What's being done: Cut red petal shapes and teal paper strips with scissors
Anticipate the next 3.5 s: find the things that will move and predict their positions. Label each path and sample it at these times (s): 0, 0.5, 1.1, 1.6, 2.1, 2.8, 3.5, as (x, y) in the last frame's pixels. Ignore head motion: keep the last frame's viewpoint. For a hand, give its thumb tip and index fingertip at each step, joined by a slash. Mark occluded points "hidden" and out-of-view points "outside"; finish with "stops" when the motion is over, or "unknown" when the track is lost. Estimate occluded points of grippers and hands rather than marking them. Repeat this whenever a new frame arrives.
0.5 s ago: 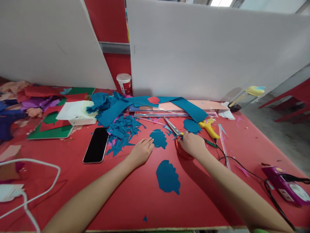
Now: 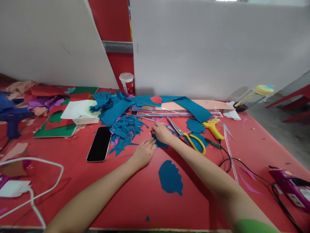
right hand: (153, 131)/(153, 132) (156, 130)/(155, 132) (163, 145)/(155, 140) (162, 143)/(154, 138) stops

